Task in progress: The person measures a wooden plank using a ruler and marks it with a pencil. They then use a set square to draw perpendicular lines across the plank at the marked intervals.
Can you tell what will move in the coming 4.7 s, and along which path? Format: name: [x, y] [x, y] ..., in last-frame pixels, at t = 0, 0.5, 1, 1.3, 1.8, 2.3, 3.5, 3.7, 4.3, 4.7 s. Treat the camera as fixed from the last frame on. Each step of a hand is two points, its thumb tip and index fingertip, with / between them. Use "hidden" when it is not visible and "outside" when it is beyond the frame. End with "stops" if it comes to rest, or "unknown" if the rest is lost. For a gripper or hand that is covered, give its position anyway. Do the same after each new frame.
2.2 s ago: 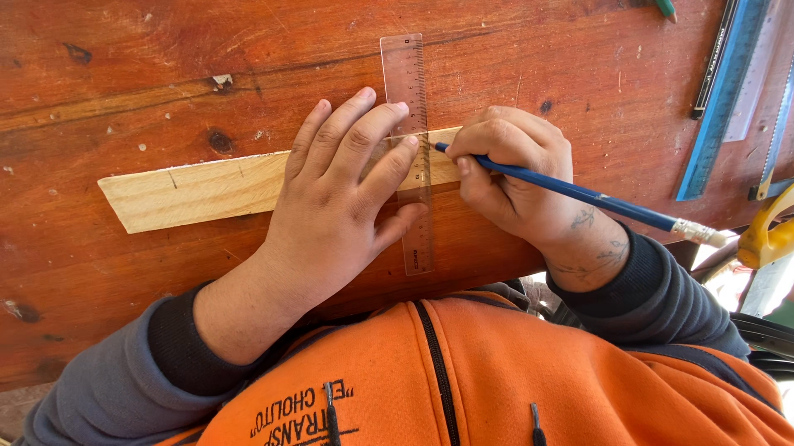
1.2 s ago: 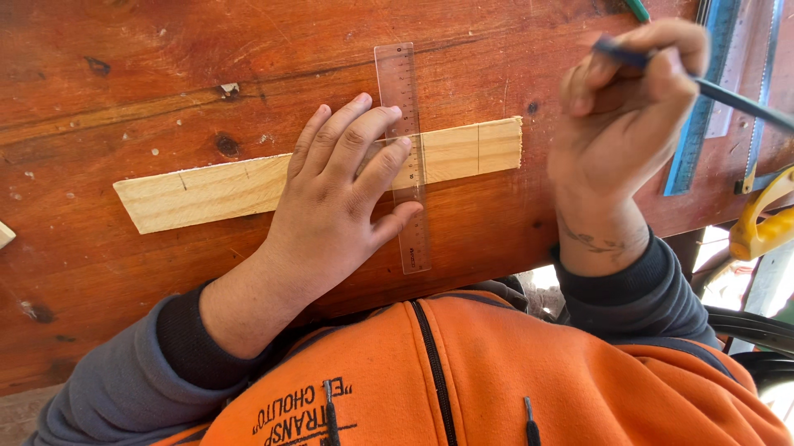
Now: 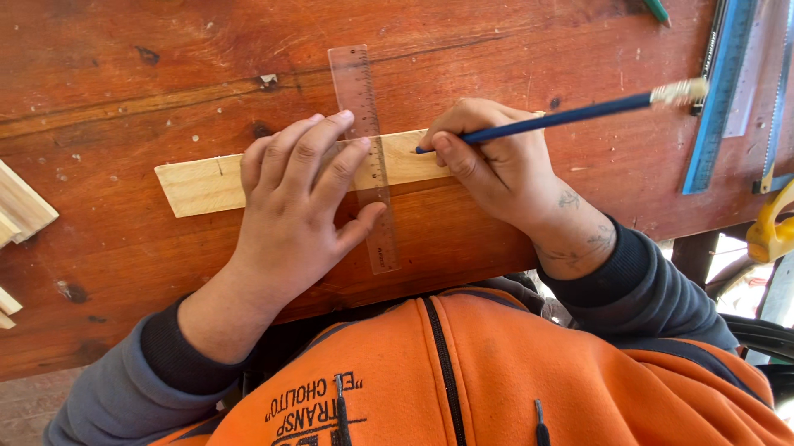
small clear plastic ruler: [365, 160] [373, 156] [376, 154] [376, 155] [376, 156] [377, 157] [377, 156] [377, 156] [377, 156] [347, 157]
blue pencil with eraser: [558, 118] [534, 150] [529, 160] [533, 148] [534, 148] [533, 149] [513, 178] [513, 179] [524, 195] [694, 71]
left hand: [382, 197]/[366, 144] [388, 196]/[371, 140] [393, 196]/[373, 139] [389, 196]/[374, 140] [392, 201]/[373, 141] [390, 201]/[373, 143] [394, 199]/[373, 142] [392, 202]/[373, 143] [391, 201]/[372, 144] [368, 196]/[342, 145]
right hand: [438, 133]/[428, 145] [417, 147]/[413, 147] [415, 149]/[412, 149] [413, 149]/[412, 147] [413, 147]/[414, 147] [413, 148]/[414, 148] [410, 143]/[405, 139] [413, 145]/[408, 143] [407, 195]/[416, 191] [689, 45]/[630, 36]

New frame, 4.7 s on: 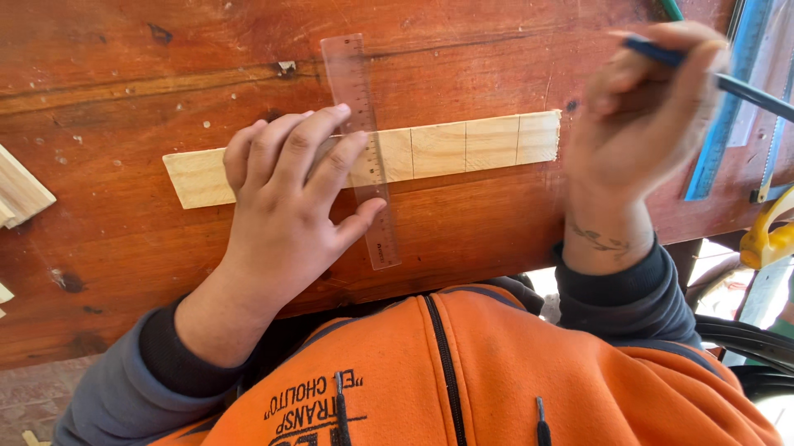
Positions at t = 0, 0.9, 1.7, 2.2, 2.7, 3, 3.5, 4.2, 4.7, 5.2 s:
small clear plastic ruler: [362, 152] [343, 170] [326, 176] stops
blue pencil with eraser: [720, 82] [515, 168] [475, 139] [471, 141] [467, 151] [467, 150] [468, 151] [462, 164] [465, 168] [462, 177]
left hand: [381, 193]/[359, 140] [362, 207]/[337, 153] [347, 209]/[322, 157] [350, 212]/[320, 161] stops
right hand: [718, 56]/[655, 44] [431, 158]/[412, 153] [377, 144]/[371, 152] [368, 149]/[371, 156] [368, 150]/[368, 160] [368, 150]/[368, 160] [370, 151]/[369, 161] [365, 146]/[362, 148] [370, 153]/[364, 160] [362, 188]/[369, 196]

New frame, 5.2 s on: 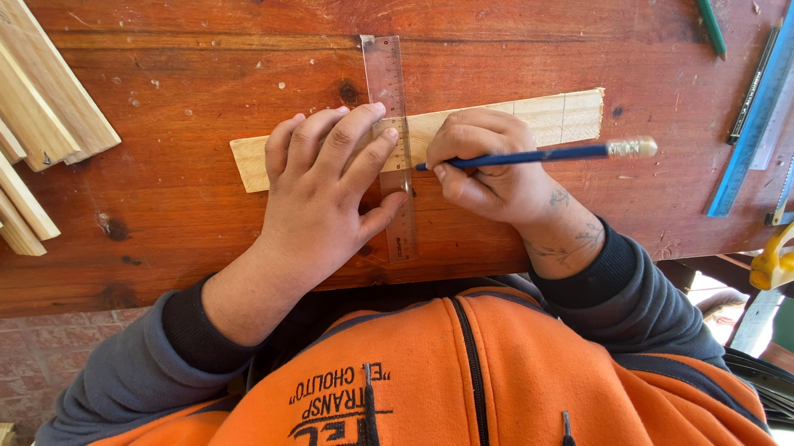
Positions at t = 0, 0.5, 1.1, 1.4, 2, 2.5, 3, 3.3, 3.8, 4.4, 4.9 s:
light wooden plank with pencil marks: [419, 139] [419, 139] [430, 139] [462, 130] stops
small clear plastic ruler: [392, 149] [384, 154] [309, 155] [358, 142] [373, 136] [377, 128] [378, 126] [379, 126] [378, 124] [378, 128] [381, 129]
blue pencil with eraser: [533, 156] [708, 113] [551, 147] [574, 144] [645, 67] [628, 124] [600, 138] [601, 138] [595, 125] [538, 130] [536, 130]
left hand: [404, 190]/[389, 136] [399, 187]/[382, 134] [327, 190]/[303, 131] [365, 180]/[355, 119] [392, 180]/[373, 103] [395, 170]/[380, 94] [393, 167]/[381, 92] [393, 168]/[382, 93] [386, 150]/[382, 94] [381, 156]/[381, 96] [388, 158]/[386, 101]
right hand: [434, 158]/[435, 169] [633, 83]/[631, 76] [495, 168]/[518, 118] [526, 154]/[550, 117] [539, 62]/[530, 36] [513, 141]/[500, 147] [499, 138]/[485, 151] [503, 142]/[485, 155] [473, 125]/[463, 136] [440, 118]/[430, 128] [438, 119]/[428, 129]

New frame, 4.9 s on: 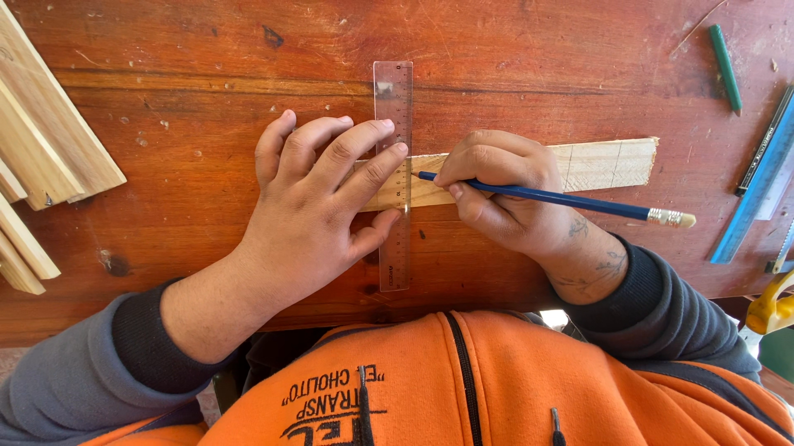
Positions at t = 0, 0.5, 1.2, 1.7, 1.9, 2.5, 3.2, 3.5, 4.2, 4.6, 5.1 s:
small clear plastic ruler: [393, 177] [393, 177] [394, 177] [395, 178] [393, 178] [393, 177] [393, 178] [393, 177] [392, 178] [382, 183] [351, 200]
blue pencil with eraser: [553, 197] [555, 189] [557, 189] [545, 190] [557, 187] [552, 203] [549, 205] [549, 203] [548, 211] [591, 166] [598, 158]
left hand: [398, 204]/[400, 151] [400, 205]/[400, 151] [403, 204]/[400, 149] [402, 205]/[401, 151] [398, 206]/[399, 151] [399, 207]/[399, 151] [401, 208]/[399, 151] [401, 208]/[399, 150] [399, 209]/[400, 153] [384, 211]/[386, 157] [355, 230]/[347, 174]
right hand: [453, 177]/[442, 184] [456, 176]/[442, 182] [455, 173]/[443, 183] [448, 163]/[439, 168] [458, 167]/[446, 175] [452, 181]/[440, 190] [444, 202]/[437, 214] [444, 203]/[437, 211] [443, 198]/[436, 209] [474, 188]/[466, 197] [485, 174]/[473, 177]

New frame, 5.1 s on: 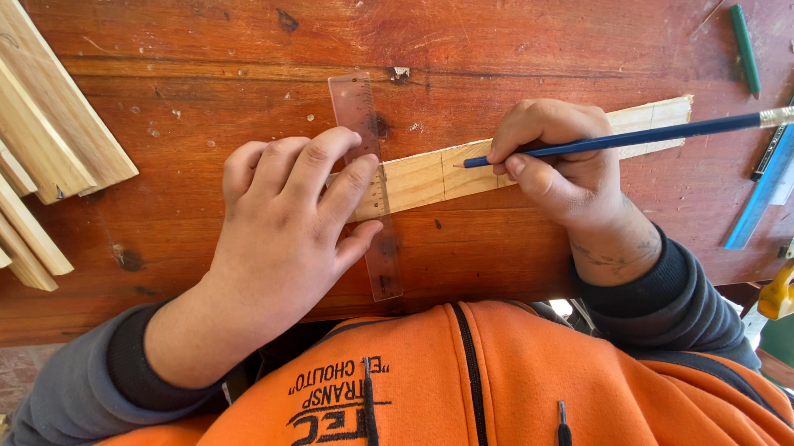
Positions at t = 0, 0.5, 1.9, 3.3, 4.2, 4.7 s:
blue pencil with eraser: [629, 139] [537, 188] [527, 194] [521, 202] [511, 207] [521, 209]
right hand: [509, 158]/[495, 162] [426, 178]/[420, 180] [423, 180]/[413, 182] [425, 201]/[414, 217] [419, 175]/[406, 179] [421, 182]/[411, 188]

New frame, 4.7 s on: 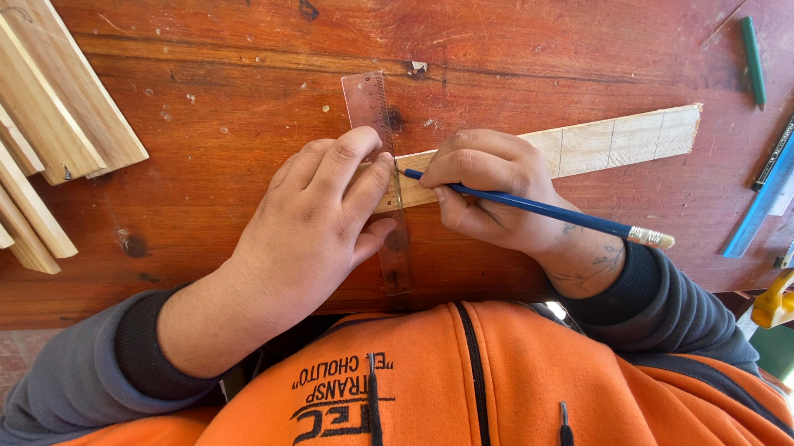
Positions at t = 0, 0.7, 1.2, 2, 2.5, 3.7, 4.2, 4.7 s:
small clear plastic ruler: [380, 186] [380, 185] [330, 122] [278, 73] [276, 80] [273, 87] [272, 78] [263, 71]
blue pencil with eraser: [536, 207] [539, 206] [690, 158] [578, 43] [733, 80] [655, 172] [649, 178] [645, 193]
left hand: [387, 220]/[387, 157] [384, 218]/[385, 158] [320, 165]/[376, 109] [314, 112]/[328, 71] [384, 193]/[387, 149] [263, 109]/[239, 36] [250, 97]/[218, 50] [255, 98]/[237, 76]
right hand: [436, 177]/[426, 183] [433, 197]/[426, 211] [578, 149]/[526, 147] [595, 51]/[588, 30] [692, 78]/[717, 81] [595, 150]/[597, 135] [587, 164]/[588, 141] [582, 184]/[584, 158]

